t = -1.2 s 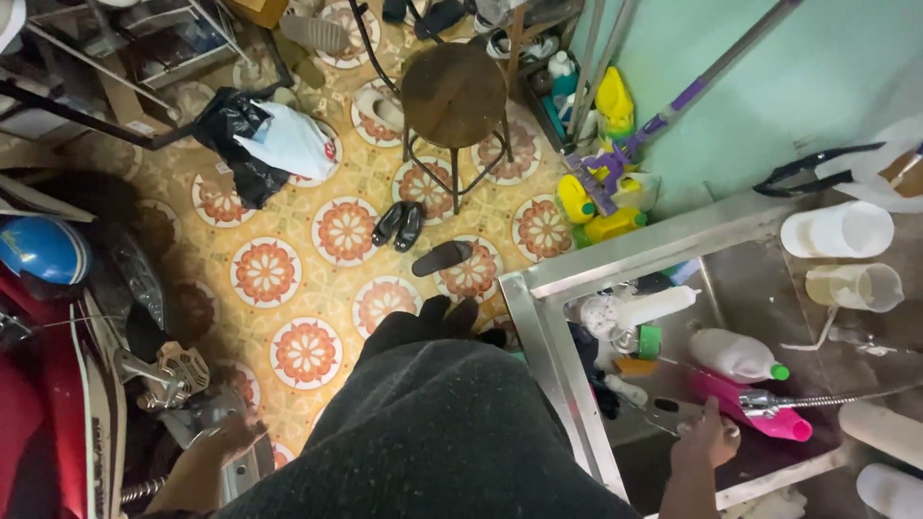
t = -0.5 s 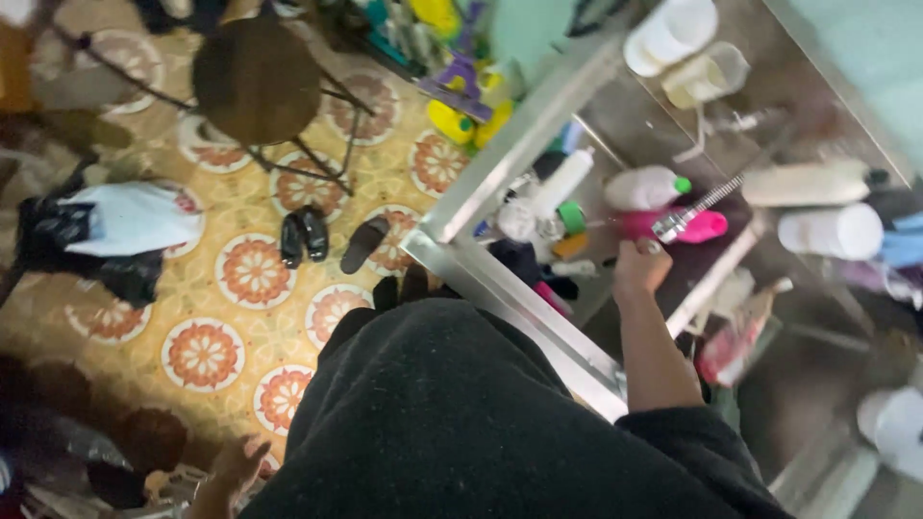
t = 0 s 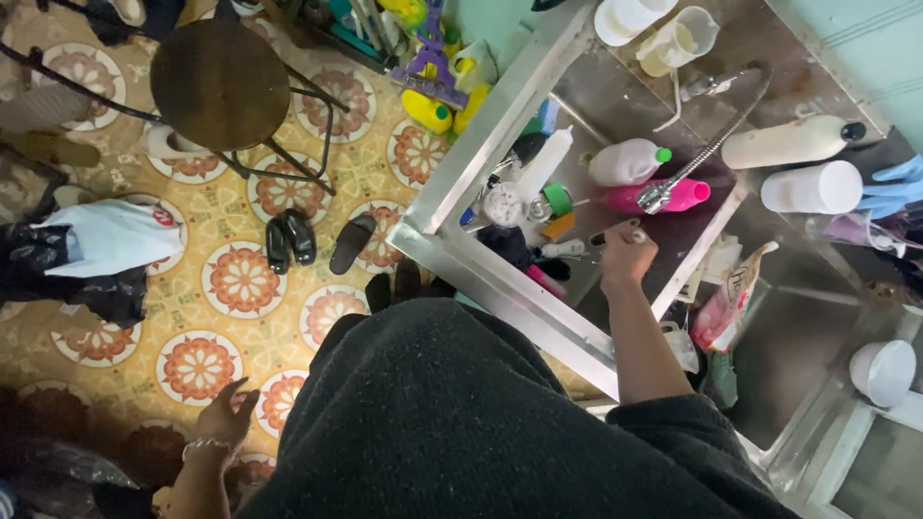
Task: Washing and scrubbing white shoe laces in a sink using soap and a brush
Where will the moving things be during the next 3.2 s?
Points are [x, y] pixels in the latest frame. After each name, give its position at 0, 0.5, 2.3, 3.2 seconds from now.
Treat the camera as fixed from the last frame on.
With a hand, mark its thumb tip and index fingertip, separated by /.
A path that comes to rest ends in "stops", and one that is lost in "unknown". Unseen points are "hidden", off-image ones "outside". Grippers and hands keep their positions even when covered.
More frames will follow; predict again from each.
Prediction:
white shoelaces: [636, 235] hidden hidden outside
left hand: [258, 388]/[245, 382] [268, 443]/[255, 437] unknown
right hand: [616, 240]/[627, 242] [632, 255]/[642, 253] outside outside

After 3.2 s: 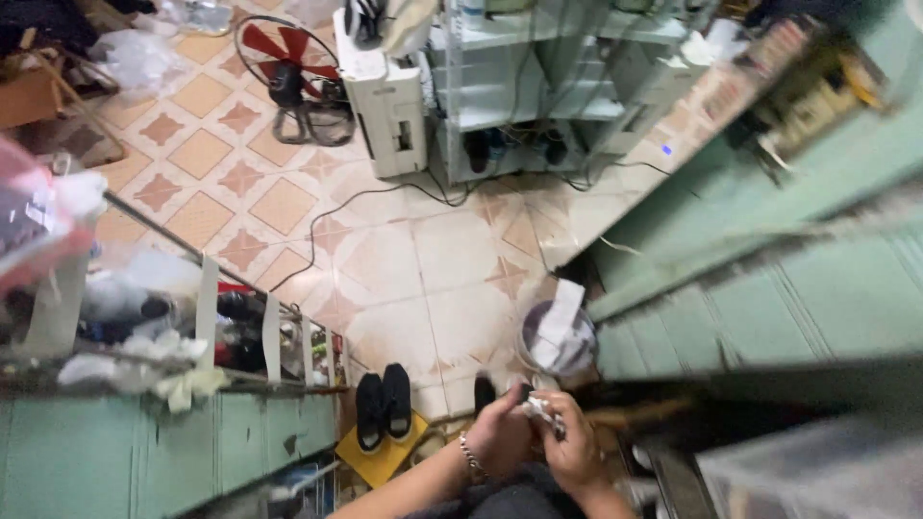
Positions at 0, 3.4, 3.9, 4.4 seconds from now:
right hand: [541, 418]/[545, 411] [240, 21]/[251, 65] [394, 21]/[394, 61] outside

